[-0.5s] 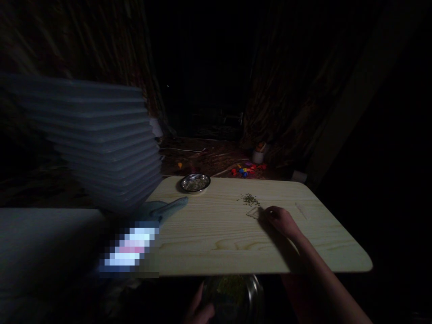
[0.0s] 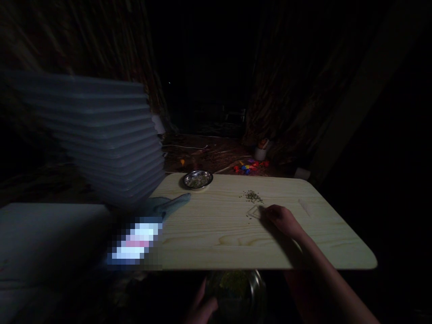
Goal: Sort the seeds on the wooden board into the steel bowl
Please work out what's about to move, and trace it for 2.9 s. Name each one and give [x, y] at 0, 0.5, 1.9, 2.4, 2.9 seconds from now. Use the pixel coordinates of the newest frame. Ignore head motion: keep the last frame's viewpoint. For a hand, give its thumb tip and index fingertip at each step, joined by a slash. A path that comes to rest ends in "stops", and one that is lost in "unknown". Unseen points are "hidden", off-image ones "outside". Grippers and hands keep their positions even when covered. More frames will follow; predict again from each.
right hand: [268, 215]/[265, 215] [274, 221]/[272, 219] [272, 216]/[268, 215] [274, 221]/[271, 219] [272, 221]/[269, 218]

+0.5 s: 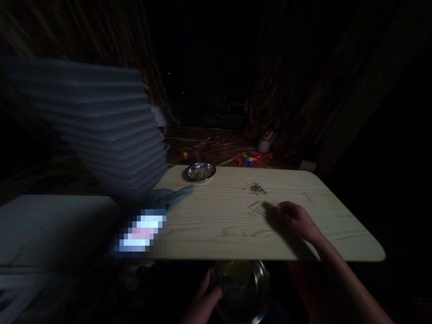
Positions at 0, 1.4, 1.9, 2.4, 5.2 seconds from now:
right hand: [278, 213]/[276, 211] [275, 208]/[271, 207] [278, 213]/[274, 211] [276, 213]/[272, 210] [326, 199]/[325, 199]

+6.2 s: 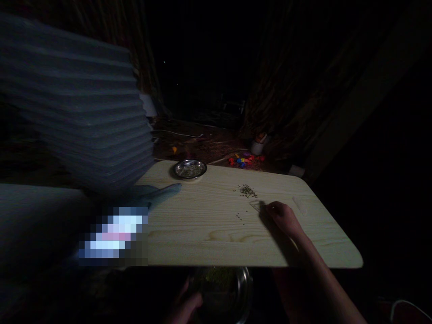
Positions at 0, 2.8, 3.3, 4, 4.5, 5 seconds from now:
large steel bowl with green seeds: [221, 293] hidden hidden [213, 301] stops
clear plastic triangle ruler: [257, 205] [249, 221] [241, 226] [234, 232] [236, 228] [241, 232]
right hand: [268, 209]/[266, 210] [261, 225]/[261, 230] [254, 230]/[254, 236] [253, 238]/[253, 243] [256, 237]/[255, 238] [256, 239]/[255, 242]

